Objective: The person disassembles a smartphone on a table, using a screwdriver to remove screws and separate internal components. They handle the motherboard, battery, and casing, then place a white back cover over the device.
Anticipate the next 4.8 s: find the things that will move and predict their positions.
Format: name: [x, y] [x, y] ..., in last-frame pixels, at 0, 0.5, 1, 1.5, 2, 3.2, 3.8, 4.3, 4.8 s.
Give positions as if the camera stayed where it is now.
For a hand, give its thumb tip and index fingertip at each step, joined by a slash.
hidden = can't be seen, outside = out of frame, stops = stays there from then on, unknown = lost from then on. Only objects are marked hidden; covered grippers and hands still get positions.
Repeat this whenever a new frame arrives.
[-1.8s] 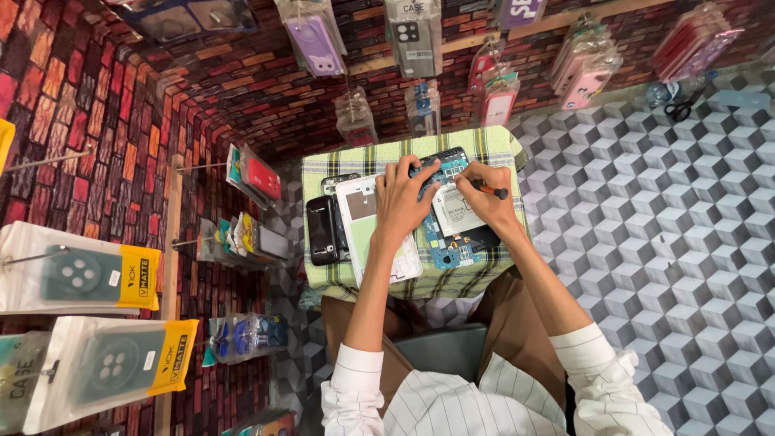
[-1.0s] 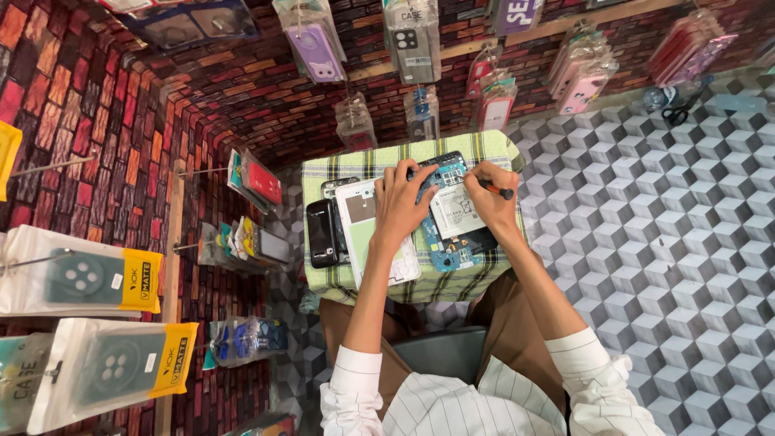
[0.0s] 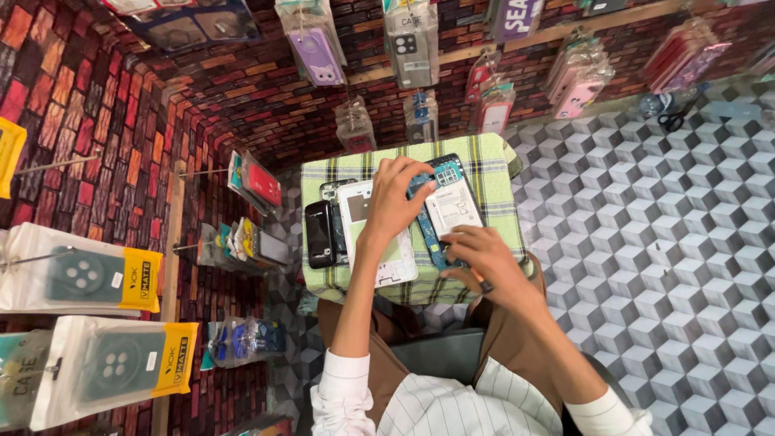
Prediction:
black and orange screwdriver: [478, 279] [485, 269] [570, 176] [505, 241] [480, 260] [470, 284] [484, 274] [493, 262] [492, 261]
blue motherboard: [427, 226] [422, 208] [494, 110] [453, 168] [443, 183] stops
left hand: [432, 186]/[429, 175] [409, 171]/[407, 159] [369, 140]/[406, 123] [403, 147]/[402, 146] [403, 147]/[417, 136] [401, 154]/[413, 142] stops
right hand: [444, 272]/[454, 258] [450, 252]/[459, 248] [558, 133]/[568, 146] [469, 220]/[486, 222] [461, 235]/[474, 232] [450, 267]/[456, 259] [467, 254]/[473, 250] [473, 243]/[480, 238] [472, 241]/[477, 240]

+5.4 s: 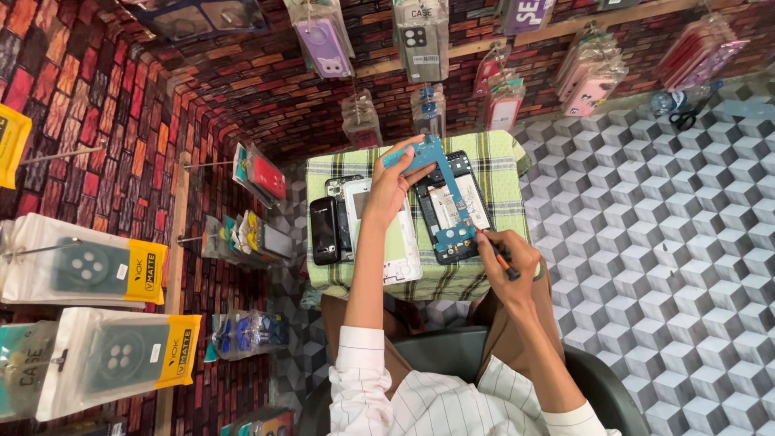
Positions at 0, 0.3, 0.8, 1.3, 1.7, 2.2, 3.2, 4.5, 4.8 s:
black and orange screwdriver: [500, 258] [508, 271] [505, 267] [490, 268] [496, 273] [497, 274] [506, 271] [500, 244] [496, 241]
right hand: [481, 235]/[487, 234] [489, 246]/[492, 250] [487, 244]/[492, 251] [468, 248]/[471, 247] [470, 254]/[474, 256] [471, 255]/[475, 256] [480, 249]/[482, 255] [480, 220]/[483, 222] [477, 218]/[480, 218]

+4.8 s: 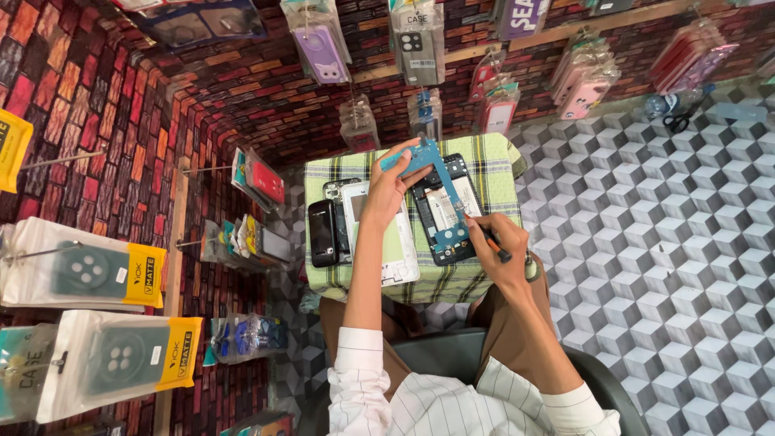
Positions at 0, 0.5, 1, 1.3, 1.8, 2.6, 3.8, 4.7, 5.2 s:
black and orange screwdriver: [492, 243] [490, 243] [489, 241] [489, 241] [490, 237] [485, 241] [459, 197] [478, 236] [470, 287]
blue motherboard: [446, 183] [445, 182] [446, 183] [447, 182] [445, 182] [446, 182] [439, 177] [436, 181] [419, 242]
left hand: [406, 152]/[419, 140] [407, 152]/[419, 140] [407, 152]/[418, 140] [406, 151]/[418, 140] [395, 147]/[417, 142] [392, 144]/[419, 142] [392, 144]/[416, 141] [384, 142]/[403, 133] [373, 138]/[398, 168]
right hand: [472, 221]/[475, 221] [471, 220]/[475, 220] [470, 221]/[476, 220] [471, 221]/[476, 220] [470, 214]/[477, 219] [465, 219]/[471, 221] [442, 187]/[444, 169] [453, 226]/[460, 199] [454, 274]/[454, 276]

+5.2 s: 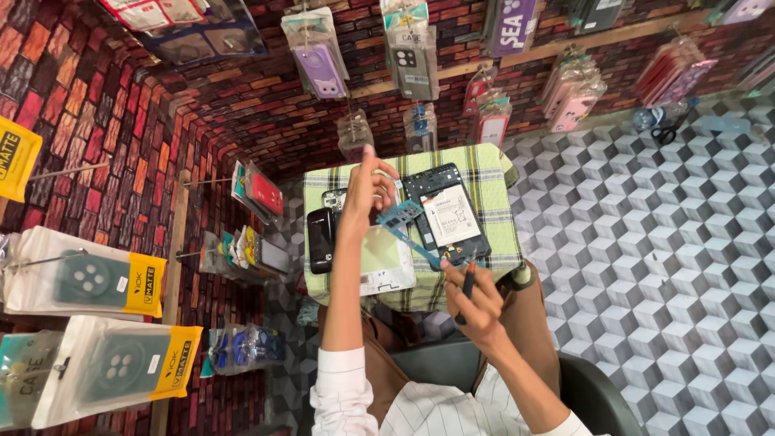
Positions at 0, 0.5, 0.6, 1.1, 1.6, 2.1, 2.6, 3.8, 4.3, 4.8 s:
black and orange screwdriver: [466, 291] [461, 299] [462, 300] [501, 243] [485, 220] [496, 220] [499, 245] [479, 257] [482, 256] [488, 254]
blue motherboard: [415, 247] [414, 263] [414, 264] [385, 264] [384, 264] [400, 266] [410, 257] [422, 244] [429, 240] [429, 239]
white back cover: [379, 242] [379, 242] [379, 242] [379, 242] [379, 242] [379, 242] [379, 242] [379, 242] [397, 236] [396, 239]
left hand: [370, 146]/[395, 176] [411, 238]/[401, 201] [405, 239]/[402, 205] [379, 224]/[390, 190] [377, 219]/[382, 186] [395, 227]/[403, 198] [398, 215]/[397, 187] [410, 206]/[413, 190] [421, 200]/[421, 173] [394, 203]/[391, 184]
right hand: [451, 278]/[450, 280] [447, 304]/[448, 298] [446, 302]/[447, 298] [445, 272]/[489, 231] [429, 264]/[465, 240] [449, 274]/[478, 234] [458, 287]/[482, 270] [452, 289]/[471, 287] [455, 280]/[471, 283] [458, 276]/[477, 282]

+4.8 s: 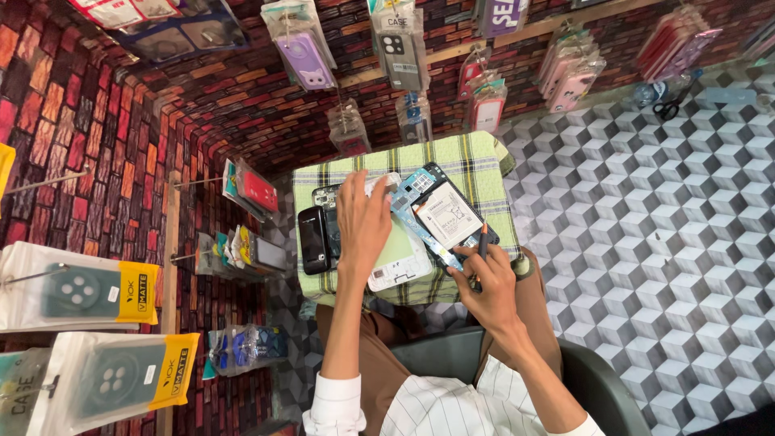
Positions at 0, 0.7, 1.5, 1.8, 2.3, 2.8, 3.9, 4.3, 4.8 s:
black and orange screwdriver: [482, 246] [475, 247] [473, 244] [432, 191] [429, 184] [465, 253] [484, 249] [507, 247] [495, 256]
white back cover: [387, 235] [377, 240] [370, 234] stops
left hand: [385, 198]/[381, 178] [345, 198]/[352, 186] [411, 225]/[397, 189] [413, 226]/[398, 193] [420, 227]/[400, 192] [428, 233]/[397, 193] [430, 232]/[399, 195] [427, 227]/[398, 192] [430, 236]/[397, 194]
right hand: [452, 270]/[471, 275] [449, 272]/[462, 275] [446, 268]/[457, 268] [436, 218]/[428, 213] [424, 213]/[419, 204] [447, 290]/[461, 277] [454, 276]/[474, 279] [465, 269]/[489, 273] [459, 273]/[478, 280]

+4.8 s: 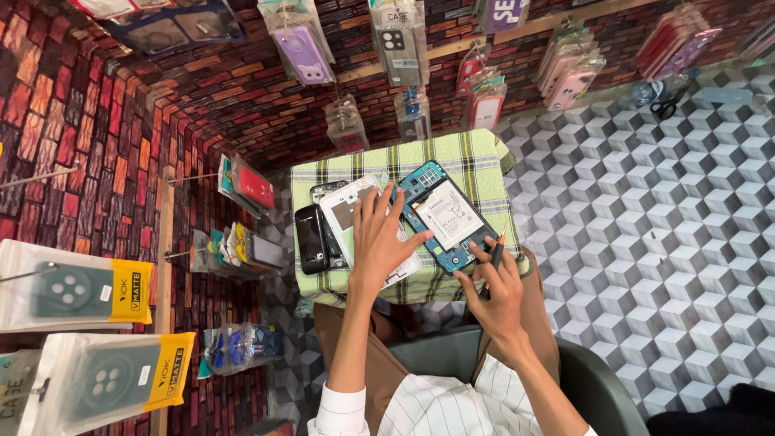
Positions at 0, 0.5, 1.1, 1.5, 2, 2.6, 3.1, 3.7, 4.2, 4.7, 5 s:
black and orange screwdriver: [496, 256] [496, 257] [502, 257] [517, 241] [520, 231] [523, 262] [497, 285] [506, 255] [519, 248] [512, 245] [508, 239]
left hand: [431, 235]/[398, 193] [436, 235]/[405, 191] [433, 231]/[407, 196] [438, 234]/[406, 193] [448, 242]/[430, 202] [455, 259]/[450, 237] [454, 260]/[448, 237] [450, 270]/[446, 242] stops
right hand: [460, 273]/[479, 280] [464, 271]/[478, 280] [470, 274]/[480, 279] [476, 262]/[494, 260] [473, 259]/[497, 261] [511, 275]/[512, 243] [495, 290]/[473, 280] [512, 266]/[491, 250] [520, 258]/[502, 241] [511, 244]/[500, 245] [503, 239]/[493, 239]

